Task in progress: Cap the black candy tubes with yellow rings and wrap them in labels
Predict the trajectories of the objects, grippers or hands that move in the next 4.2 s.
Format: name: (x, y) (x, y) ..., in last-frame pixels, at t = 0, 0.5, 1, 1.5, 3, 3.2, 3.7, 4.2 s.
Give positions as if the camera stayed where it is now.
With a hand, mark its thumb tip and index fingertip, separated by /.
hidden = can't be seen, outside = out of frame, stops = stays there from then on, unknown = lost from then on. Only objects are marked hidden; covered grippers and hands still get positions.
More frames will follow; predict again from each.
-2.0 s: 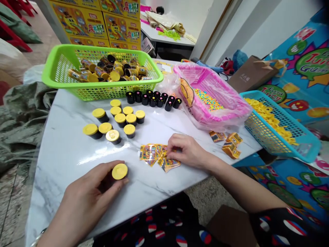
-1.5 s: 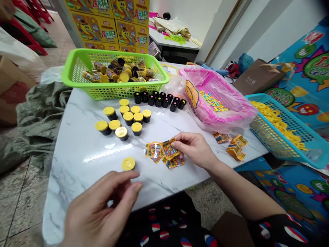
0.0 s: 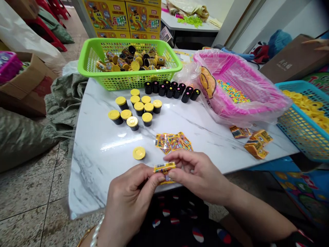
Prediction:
black candy tube with yellow cap: (139, 154) (139, 154) (139, 154) (139, 154) (144, 163) (142, 167) (140, 176) (143, 169)
yellow printed sleeve label: (164, 171) (148, 174) (143, 182) (140, 179) (126, 169) (127, 167) (127, 178) (135, 167)
left hand: (161, 175)/(162, 180) (144, 180)/(138, 180) (134, 185)/(134, 184) (131, 185)/(127, 181) (121, 164)/(123, 174) (123, 165)/(126, 168) (142, 187)/(143, 168) (146, 174)/(146, 162)
right hand: (171, 167)/(168, 163) (154, 174)/(156, 184) (148, 181)/(149, 190) (146, 177)/(147, 186) (143, 171)/(146, 157) (140, 179)/(143, 161) (147, 181)/(139, 173) (151, 186)/(148, 168)

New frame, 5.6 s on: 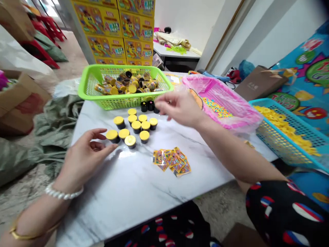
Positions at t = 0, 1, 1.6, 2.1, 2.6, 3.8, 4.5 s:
black candy tube with yellow cap: (113, 137) (113, 137) (113, 137) (113, 137) (113, 137) (136, 178) (140, 177)
yellow printed sleeve label: hidden (174, 155) (153, 192) (143, 197) (140, 204) (118, 186) (121, 184)
left hand: (120, 146)/(110, 133) (152, 186)/(149, 175) (150, 193)/(150, 196) (133, 203)/(133, 203) (136, 207)/(135, 208) (120, 186)/(121, 185) (125, 181)/(127, 188)
right hand: (157, 104)/(155, 105) (174, 154)/(176, 160) (151, 188)/(160, 194) (139, 196)/(151, 201) (138, 201)/(146, 201) (132, 181)/(139, 171) (141, 178)/(146, 173)

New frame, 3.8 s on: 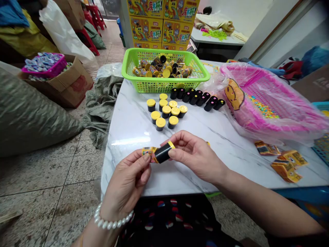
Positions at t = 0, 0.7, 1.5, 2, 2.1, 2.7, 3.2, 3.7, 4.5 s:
black candy tube with yellow cap: (164, 152) (169, 152) (175, 150) (178, 153) (177, 153) (177, 157) (175, 161) (176, 163) (178, 162)
yellow printed sleeve label: (150, 154) (153, 153) (159, 152) (161, 152) (160, 153) (163, 153) (170, 161) (171, 163) (174, 163)
left hand: (152, 154)/(151, 155) (156, 151)/(157, 158) (161, 152)/(162, 155) (159, 150)/(161, 157) (160, 151)/(160, 157) (159, 155)/(150, 141) (180, 173)/(179, 156) (176, 173)/(178, 157) (182, 171)/(184, 156)
right hand: (166, 151)/(169, 146) (175, 151)/(177, 149) (176, 155)/(184, 145) (180, 163)/(185, 147) (181, 164)/(185, 149) (181, 166)/(185, 153) (188, 167)/(186, 156) (182, 173)/(180, 157) (187, 168)/(183, 155)

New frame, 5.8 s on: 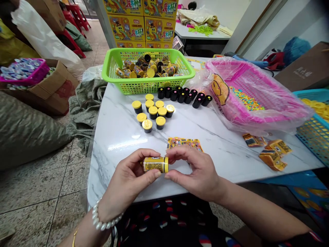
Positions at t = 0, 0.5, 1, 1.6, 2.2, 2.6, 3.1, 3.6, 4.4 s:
black candy tube with yellow cap: (158, 165) (159, 168) (161, 168) (169, 147) (172, 138) (130, 57) hidden hidden hidden
black candy tube with yellow cap: (147, 126) (147, 126) (147, 126) (147, 126) (147, 126) (147, 126) (147, 126) (148, 133) (153, 140)
yellow printed sleeve label: (154, 165) (155, 168) (158, 169) (164, 146) (168, 137) (125, 56) hidden hidden hidden
yellow printed sleeve label: hidden hidden hidden hidden hidden hidden hidden (183, 143) (171, 161)
left hand: (161, 171)/(160, 158) (165, 176)/(165, 156) (163, 176)/(164, 162) (168, 152)/(165, 141) (172, 136)/(173, 135) (139, 71)/(132, 65) (142, 121)/(133, 115) (153, 139)/(147, 133) (166, 161)/(167, 161)
right hand: (167, 173)/(166, 158) (166, 178)/(166, 165) (167, 171)/(168, 168) (180, 155)/(175, 140) (180, 142)/(173, 129) (187, 112)/(182, 108) (186, 120)/(184, 122) (186, 142)/(189, 140) (169, 161)/(166, 149)

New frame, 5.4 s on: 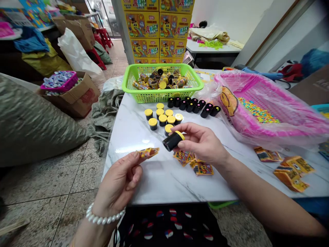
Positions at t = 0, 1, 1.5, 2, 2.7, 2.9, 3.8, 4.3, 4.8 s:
black candy tube with yellow cap: (173, 141) (177, 142) (166, 154) (166, 150) (166, 157) (162, 153) hidden hidden hidden
yellow printed sleeve label: (148, 154) (164, 143) (160, 156) (162, 151) (163, 157) (161, 153) hidden hidden hidden
left hand: (145, 154)/(148, 155) (158, 147)/(156, 143) (170, 163)/(168, 149) (165, 157)/(163, 146) (166, 153)/(170, 154) (163, 150)/(165, 153) (165, 162)/(163, 161) (175, 154)/(172, 160) (170, 152)/(168, 149)
right hand: (175, 146)/(171, 132) (176, 152)/(179, 139) (175, 159)/(170, 146) (173, 157)/(172, 147) (171, 156)/(166, 151) (168, 173)/(161, 145) (181, 152)/(179, 148) (176, 155)/(176, 144) (183, 143)/(178, 145)

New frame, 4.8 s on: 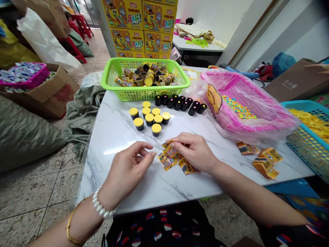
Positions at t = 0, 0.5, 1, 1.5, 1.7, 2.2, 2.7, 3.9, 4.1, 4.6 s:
black candy tube with yellow cap: (156, 130) (156, 130) (156, 130) (156, 130) (156, 130) (156, 129) (152, 149) (154, 146) (154, 147) (155, 151)
yellow printed sleeve label: (171, 149) (167, 158) (166, 158) (163, 157) (157, 158) (148, 163) (139, 154) (140, 150) stops
left hand: (157, 154)/(155, 151) (158, 163)/(161, 161) (151, 164)/(153, 171) (157, 166)/(158, 159) (158, 165)/(157, 165) (143, 161)/(143, 168) (137, 154)/(138, 156) (137, 149)/(136, 151) (138, 149)/(140, 151) (139, 149)/(139, 152)
right hand: (171, 144)/(166, 146) (168, 147)/(167, 160) (167, 150)/(167, 161) (164, 156)/(164, 164) (161, 159)/(162, 167) (152, 132)/(159, 129) (159, 146)/(155, 139) (159, 143)/(161, 142) (160, 146)/(162, 143) (159, 158)/(159, 148)

